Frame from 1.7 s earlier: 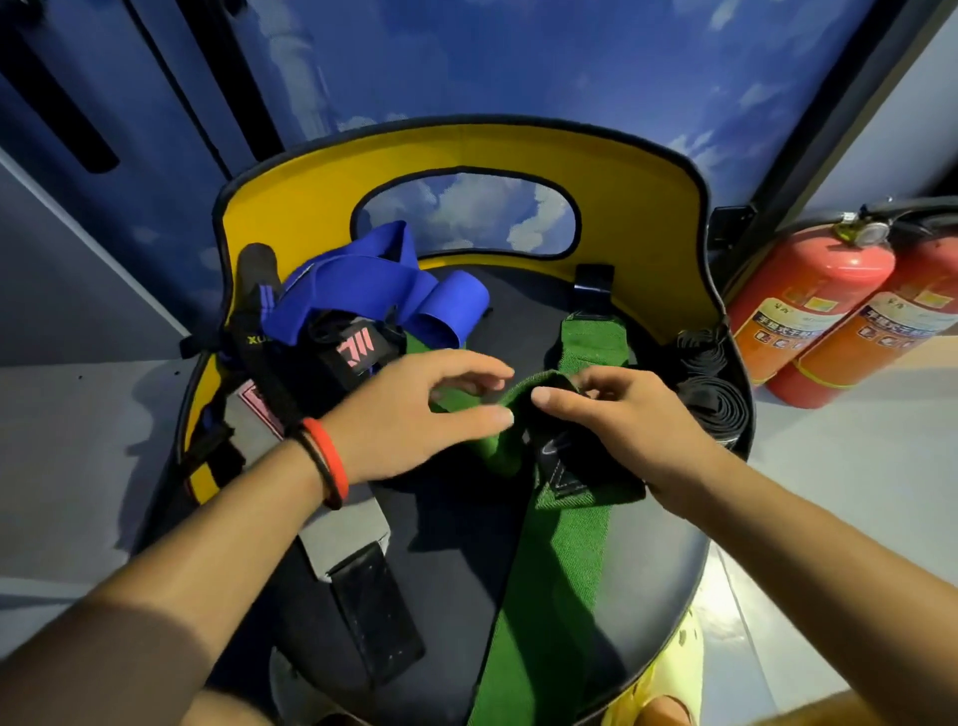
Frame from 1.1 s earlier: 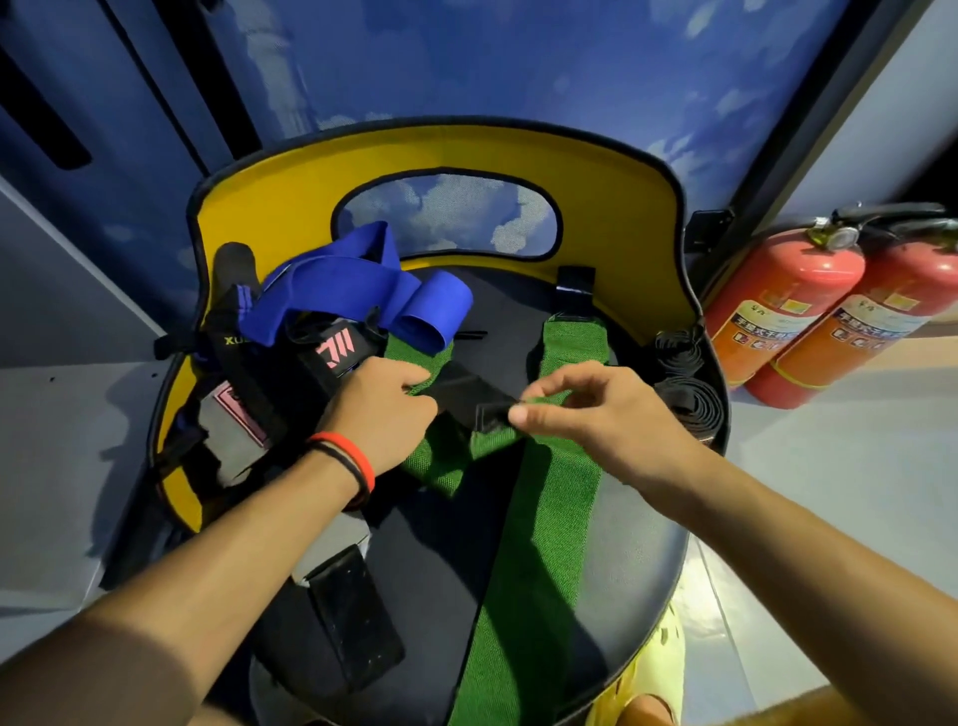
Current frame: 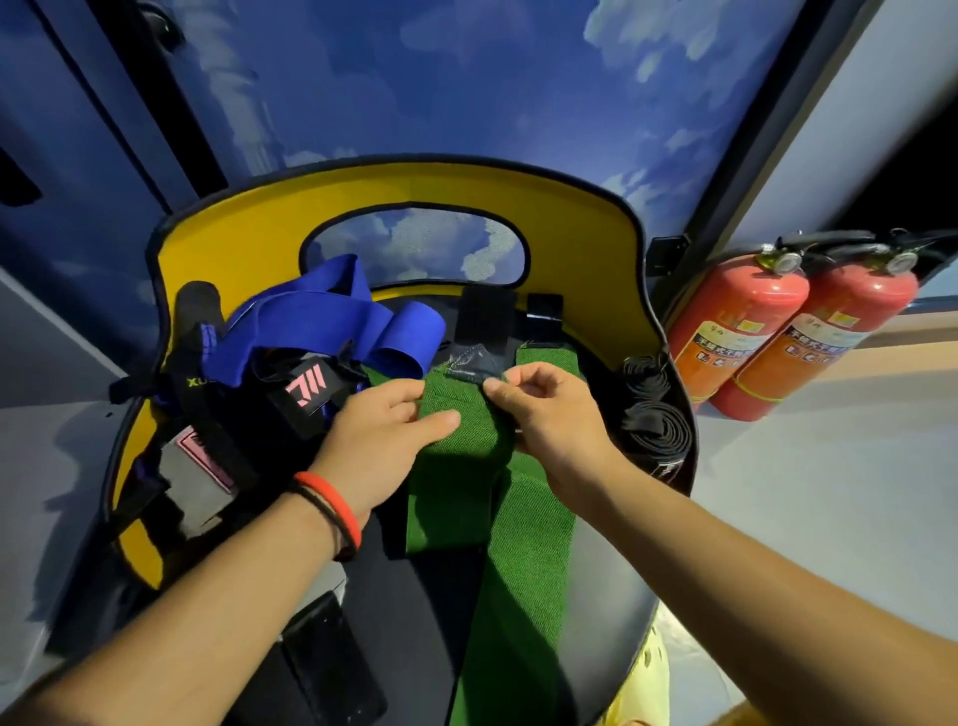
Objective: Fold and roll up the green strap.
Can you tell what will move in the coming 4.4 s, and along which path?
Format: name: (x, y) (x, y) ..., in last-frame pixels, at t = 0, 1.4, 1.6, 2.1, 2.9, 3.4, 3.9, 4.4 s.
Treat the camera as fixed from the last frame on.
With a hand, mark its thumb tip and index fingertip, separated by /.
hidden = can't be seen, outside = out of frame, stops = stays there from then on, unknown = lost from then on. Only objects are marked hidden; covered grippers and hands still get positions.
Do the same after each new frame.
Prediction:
green strap with black tab: (524, 576) (537, 585) (503, 556) (490, 529) (503, 535) (472, 529) (526, 551) (514, 525)
green strap with black tab: (455, 464) (413, 457) (405, 443) (413, 479) hidden hidden (437, 448) (440, 431)
left hand: (467, 417)/(447, 392) (392, 401)/(390, 376) (375, 365)/(368, 345) (440, 352)/(441, 339) (473, 388)/(440, 430) (422, 339)/(422, 380) (408, 405)/(430, 405) (459, 457)/(450, 476)
right hand: (486, 375)/(499, 392) (510, 461)/(511, 450) (491, 404)/(507, 370) (498, 352)/(490, 348) (514, 348)/(517, 332) (474, 402)/(462, 416) (526, 382)/(516, 393) (561, 344)/(582, 354)

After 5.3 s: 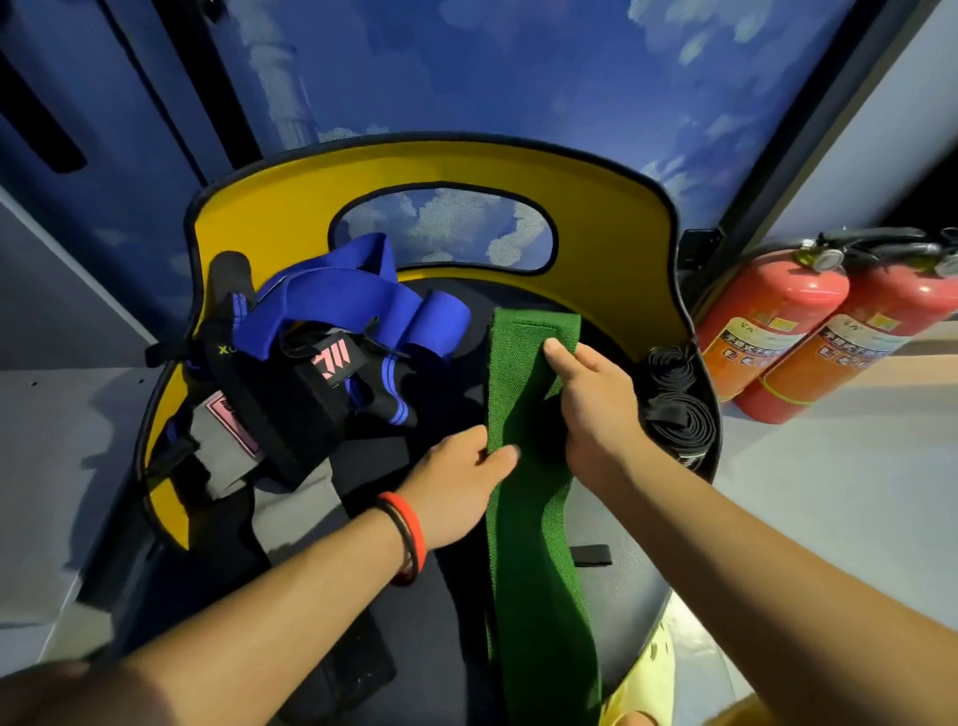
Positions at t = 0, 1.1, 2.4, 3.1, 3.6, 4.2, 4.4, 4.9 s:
green strap with black tab: (531, 516) (527, 485) (500, 524) (495, 543) (500, 549) (502, 546) (502, 544) (501, 538)
left hand: (521, 447)/(480, 472) (505, 412)/(509, 427) (463, 638)/(460, 601) (447, 667)/(447, 650) outside/(468, 725) outside outside outside/(470, 719)
right hand: (542, 348)/(535, 357) (544, 449)/(553, 445) (519, 584)/(544, 586) outside/(517, 694) outside outside outside outside

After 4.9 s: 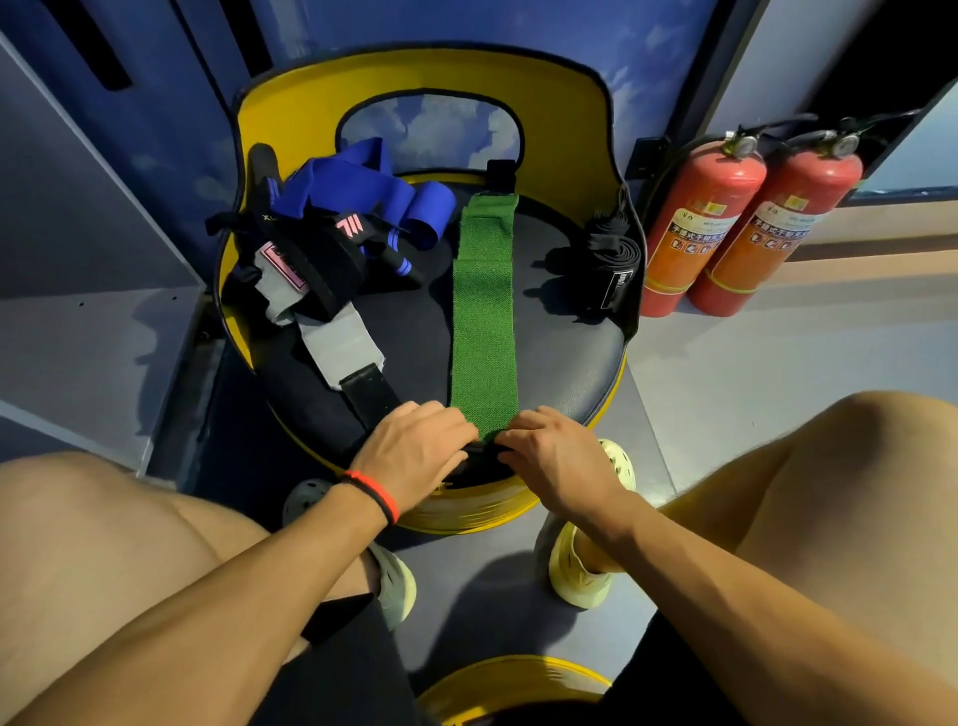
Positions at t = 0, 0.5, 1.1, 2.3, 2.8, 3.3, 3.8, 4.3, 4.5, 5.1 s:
left hand: (467, 456)/(470, 440) (459, 430)/(462, 422) (455, 416)/(459, 419) (474, 411)/(464, 421) (470, 395)/(455, 402) (475, 432)/(461, 414) (475, 413)/(462, 410) (476, 397)/(459, 397) (475, 391)/(462, 393) (475, 409)/(465, 392)
right hand: (499, 451)/(501, 451) (509, 427)/(502, 423) (503, 425)/(501, 411) (514, 420)/(510, 415) (512, 425)/(513, 406) (520, 414)/(510, 395) (516, 423)/(510, 402) (518, 415)/(510, 402) (514, 426)/(508, 408) (515, 410)/(512, 389)

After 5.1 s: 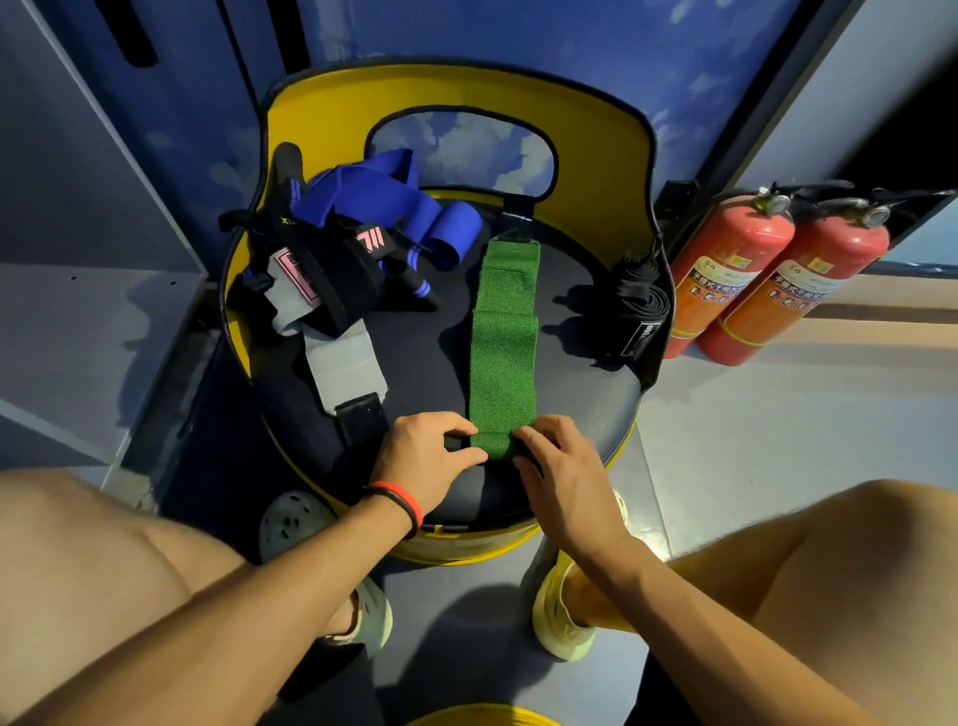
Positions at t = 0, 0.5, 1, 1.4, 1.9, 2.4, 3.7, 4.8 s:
green strap with black tab: (504, 352) (498, 372) (502, 366) (502, 376) (502, 376) (501, 373) (493, 353) (493, 340)
left hand: (484, 451)/(475, 430) (484, 458)/(471, 463) (480, 426)/(471, 431) (487, 445)/(472, 436) (487, 431)/(464, 435) (479, 390)/(460, 392) (481, 373)/(480, 335) (479, 371)/(480, 333)
right hand: (525, 456)/(523, 433) (517, 472)/(524, 455) (517, 457)/(528, 435) (517, 455)/(527, 439) (517, 454)/(518, 443) (513, 472)/(507, 434) (514, 415)/(498, 395) (513, 407)/(495, 381)

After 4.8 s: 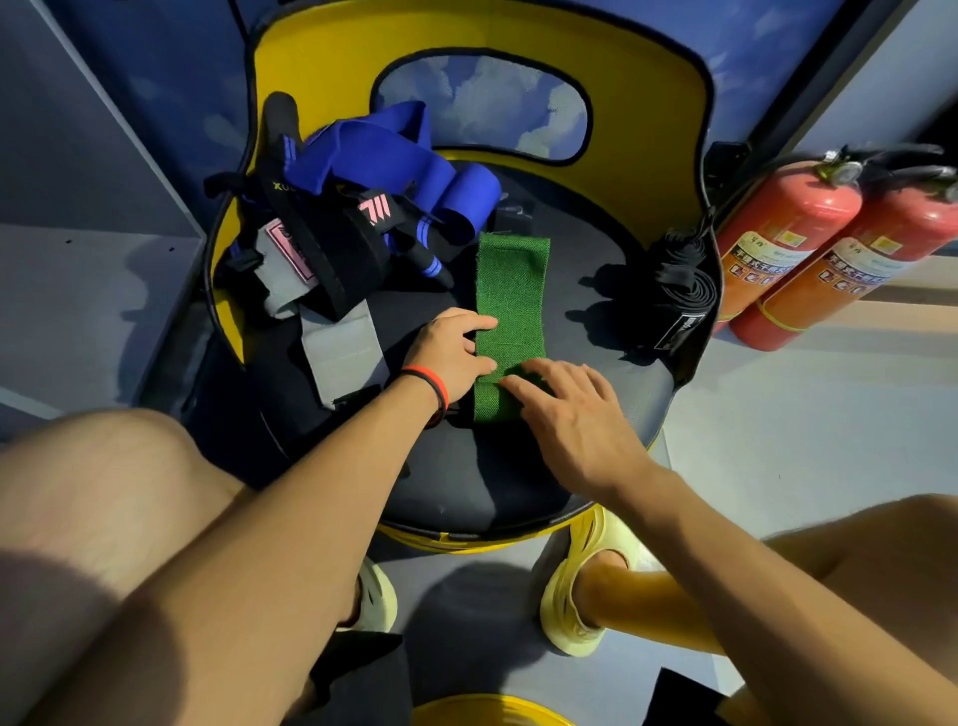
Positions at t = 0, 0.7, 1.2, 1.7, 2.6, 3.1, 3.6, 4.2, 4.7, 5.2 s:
green strap with black tab: (510, 329) (515, 361) (517, 375) (519, 373) (521, 379) (515, 365) (518, 374) (520, 364) stops
left hand: (493, 363)/(496, 320) (511, 446)/(508, 422) (512, 432)/(503, 419) (514, 408)/(492, 415) (510, 411)/(493, 408) (502, 367)/(462, 409) (505, 321)/(494, 322) (513, 312)/(504, 292) (485, 329)/(520, 291) (506, 342)/(500, 339)
right hand: (531, 408)/(511, 376) (527, 427)/(503, 405) (541, 490)/(536, 428) (534, 463)/(530, 404) (543, 430)/(544, 412) (532, 447)/(523, 387) (529, 456)/(525, 392) (518, 441)/(517, 382) (516, 434)/(512, 374) (516, 431)/(505, 371)

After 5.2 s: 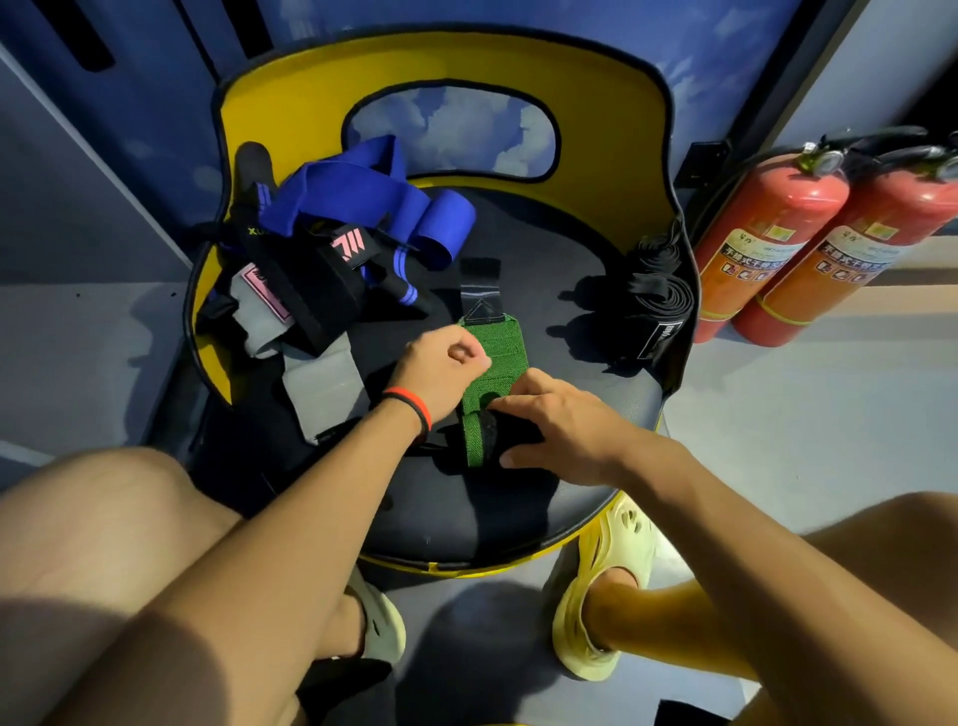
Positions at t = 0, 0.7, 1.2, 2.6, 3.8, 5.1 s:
green strap with black tab: (493, 386) (492, 416) (497, 432) (505, 452) (499, 438) (513, 394)
left hand: (485, 365)/(478, 362) (481, 472)/(467, 431) (476, 456)/(472, 426) (493, 469)/(482, 412) (483, 424)/(482, 395) (511, 396)/(493, 356)
right hand: (498, 455)/(486, 394) (517, 506)/(502, 424) (519, 486)/(517, 429) (516, 490)/(516, 423) (500, 476)/(506, 409) (520, 387)/(510, 382)

